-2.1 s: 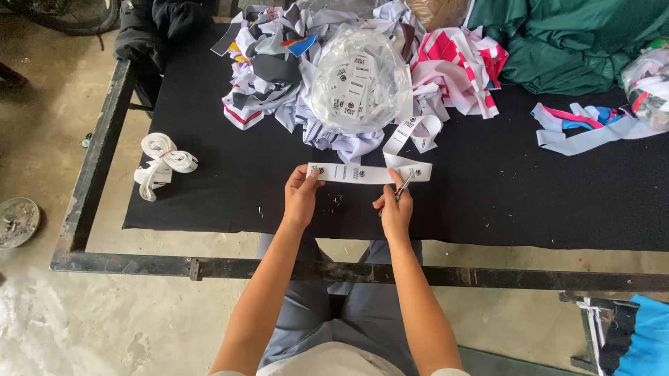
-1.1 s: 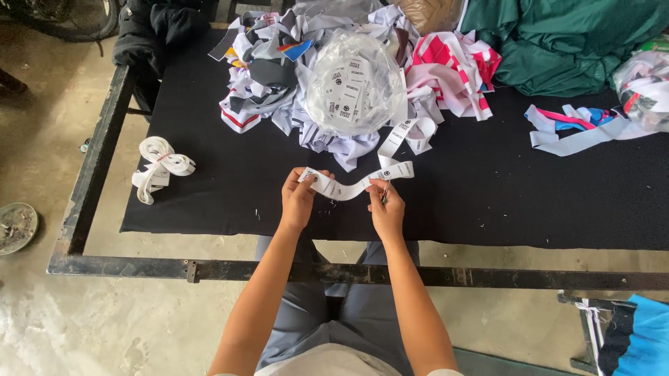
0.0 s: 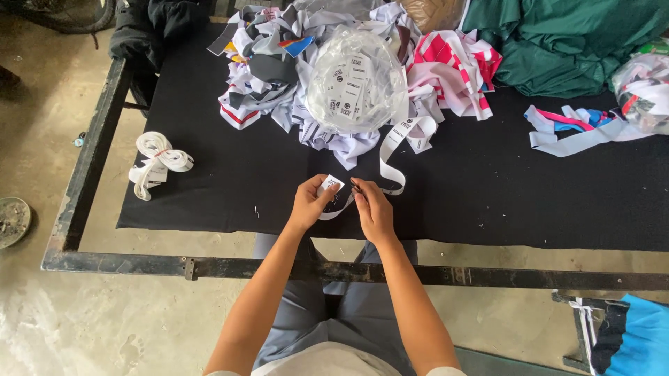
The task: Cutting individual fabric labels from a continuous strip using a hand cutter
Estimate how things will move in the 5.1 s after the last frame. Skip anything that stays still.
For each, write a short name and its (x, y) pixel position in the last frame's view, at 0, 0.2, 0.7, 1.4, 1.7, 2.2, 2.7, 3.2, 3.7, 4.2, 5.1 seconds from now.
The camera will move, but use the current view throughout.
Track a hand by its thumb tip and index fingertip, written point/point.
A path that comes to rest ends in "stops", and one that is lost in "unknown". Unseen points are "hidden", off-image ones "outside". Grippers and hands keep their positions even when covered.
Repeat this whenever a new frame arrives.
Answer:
long white printed label strip: (391, 175) (388, 176) (388, 175) (388, 176) (388, 175) (390, 175) (389, 175) (385, 175) (366, 174) (357, 173) (354, 168)
red and green thread snips: (358, 190) (353, 189) (352, 191) (351, 191) (353, 191) (373, 199) (367, 205) (365, 204) (363, 203) (367, 201) (343, 220)
left hand: (337, 185)/(337, 186) (339, 186)/(339, 187) (340, 188)/(341, 189) (342, 188)/(342, 189) (341, 188)/(342, 189) (338, 184)/(341, 189) (339, 185)/(340, 188) (339, 188)/(338, 185) (321, 175)/(318, 175) (330, 181)/(324, 171) (335, 184)/(334, 182)
right hand: (358, 193)/(352, 179) (356, 193)/(350, 181) (352, 195)/(349, 187) (354, 194)/(349, 188) (356, 192)/(349, 190) (356, 192)/(359, 182) (350, 197)/(350, 194) (332, 214)/(342, 205) (352, 199)/(354, 194) (356, 194)/(363, 193) (338, 212)/(330, 203)

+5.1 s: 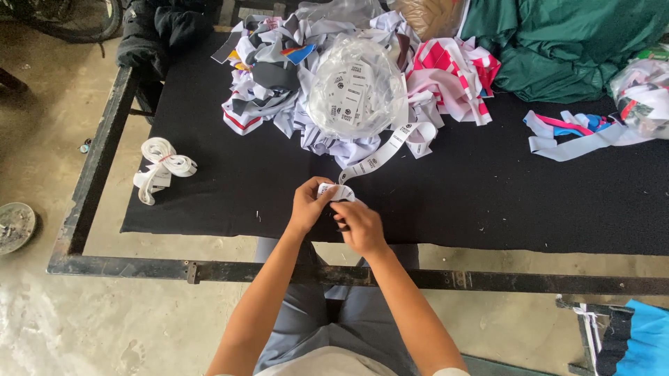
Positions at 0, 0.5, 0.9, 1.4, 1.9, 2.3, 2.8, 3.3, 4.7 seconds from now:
long white printed label strip: (353, 172) (361, 172) (366, 182) (353, 180) (357, 175) (358, 174) (358, 175) (366, 180) (367, 181)
left hand: (335, 189)/(334, 187) (323, 177)/(320, 178) (306, 172)/(305, 174) (286, 173)/(286, 174) (327, 183)/(326, 180) (320, 179)/(319, 179) (336, 186)/(334, 185) (327, 187)/(327, 185) (342, 195)/(336, 171)
right hand: (337, 216)/(330, 207) (347, 202)/(343, 191) (365, 206)/(358, 194) (406, 207)/(393, 191) (345, 210)/(341, 187) (344, 210)/(342, 185) (346, 207)/(345, 181) (371, 199)/(382, 173) (374, 194)/(379, 173)

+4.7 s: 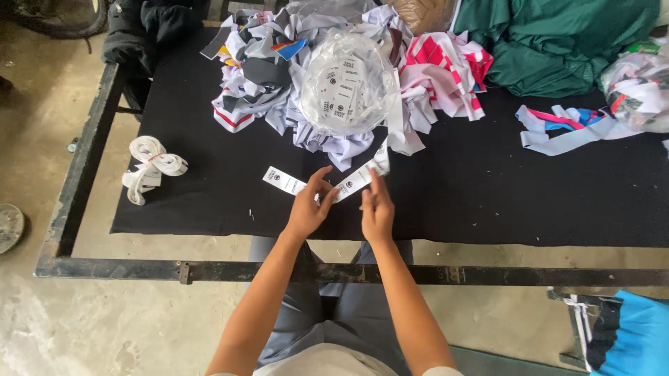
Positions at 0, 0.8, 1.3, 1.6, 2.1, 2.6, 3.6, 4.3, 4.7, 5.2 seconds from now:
red and green thread snips: hidden hidden hidden hidden hidden (361, 205) (345, 217) (354, 213) (354, 213) (367, 204)
left hand: (336, 192)/(329, 167) (328, 187)/(328, 174) (332, 192)/(335, 173) (335, 194)/(332, 173) (334, 191)/(332, 191) (327, 184)/(327, 186) (332, 188)/(331, 184) (342, 193)/(341, 176) (338, 192)/(338, 177) (336, 192)/(336, 187)
right hand: (367, 191)/(372, 169) (363, 197)/(361, 181) (342, 205)/(336, 182) (354, 196)/(353, 168) (378, 189)/(394, 165) (348, 200)/(355, 174) (333, 208)/(331, 184) (341, 204)/(341, 182) (340, 205)/(340, 182) (355, 195)/(365, 172)

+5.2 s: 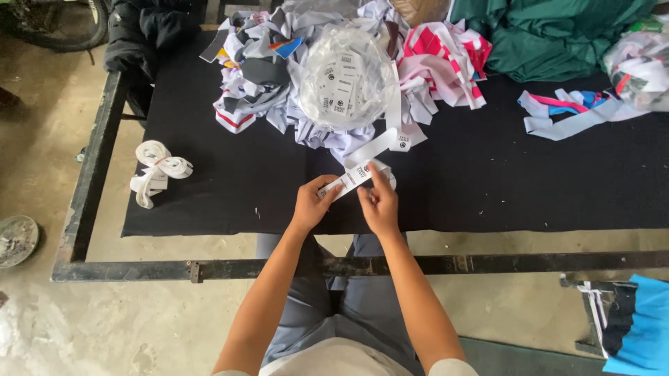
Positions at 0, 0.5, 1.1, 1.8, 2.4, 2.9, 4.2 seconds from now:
red and green thread snips: (373, 196) hidden hidden hidden (359, 187) stops
left hand: (341, 186)/(341, 181) (351, 198)/(347, 169) (349, 196)/(346, 169) (333, 181)/(330, 165) (345, 194)/(344, 174) (348, 197)/(348, 176) (349, 198)/(349, 176)
right hand: (361, 188)/(369, 164) (357, 191)/(354, 182) (368, 187)/(379, 161) (368, 182)/(366, 190) stops

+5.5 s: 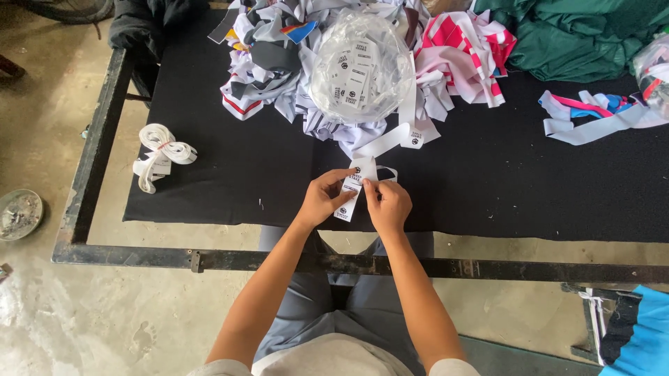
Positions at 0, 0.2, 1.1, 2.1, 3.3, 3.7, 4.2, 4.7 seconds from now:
red and green thread snips: (362, 183) (362, 183) (361, 184) (362, 183) (370, 183) (372, 185) (390, 181) (414, 147)
single white fabric label: hidden hidden hidden hidden (347, 197) (351, 196) (361, 183) (381, 144)
left hand: (354, 194)/(355, 173) (355, 195)/(355, 173) (355, 195)/(355, 173) (357, 196)/(357, 174) (352, 192)/(349, 167) (354, 193)/(347, 168) (357, 191)/(355, 177) (348, 179)/(350, 175)
right hand: (364, 179)/(370, 193) (363, 179)/(370, 194) (364, 179)/(372, 195) (361, 180)/(367, 193) (381, 178)/(375, 190) (358, 187)/(363, 186) (375, 179)/(378, 180) (394, 145)/(396, 153)

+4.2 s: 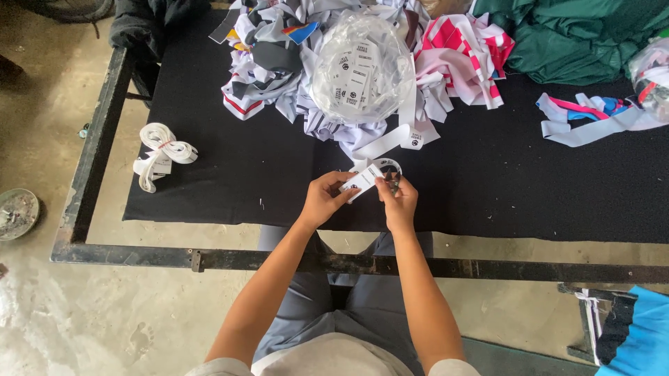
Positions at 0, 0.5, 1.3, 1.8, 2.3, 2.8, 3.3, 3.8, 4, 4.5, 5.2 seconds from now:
long white printed label strip: (371, 157) (372, 170) (365, 165) (375, 157) (367, 166) (381, 161) (372, 167) (400, 176) (403, 180) (399, 201) (393, 197)
red and green thread snips: (391, 182) (415, 148) (368, 70) (444, 143) (454, 164) stops
single white fabric label: (362, 183) (382, 144) (355, 75) stops
left hand: (358, 191)/(356, 177) (349, 179)/(351, 176) (348, 177)/(348, 175) (344, 177)/(348, 174) (323, 179)/(331, 171) (352, 180)/(349, 177) (352, 192)/(359, 198) (354, 192)/(359, 195) (352, 190)/(360, 191) (358, 197)/(362, 181) (347, 185)/(339, 157)
right hand: (376, 179)/(379, 180) (395, 146)/(397, 153) (368, 82)/(375, 71) (442, 160)/(454, 144) (377, 176)/(382, 175) (343, 197)/(338, 191) (395, 168)/(389, 154) (402, 178)/(409, 167) (405, 183)/(411, 169) (429, 173)/(412, 169) (425, 164)/(414, 162)

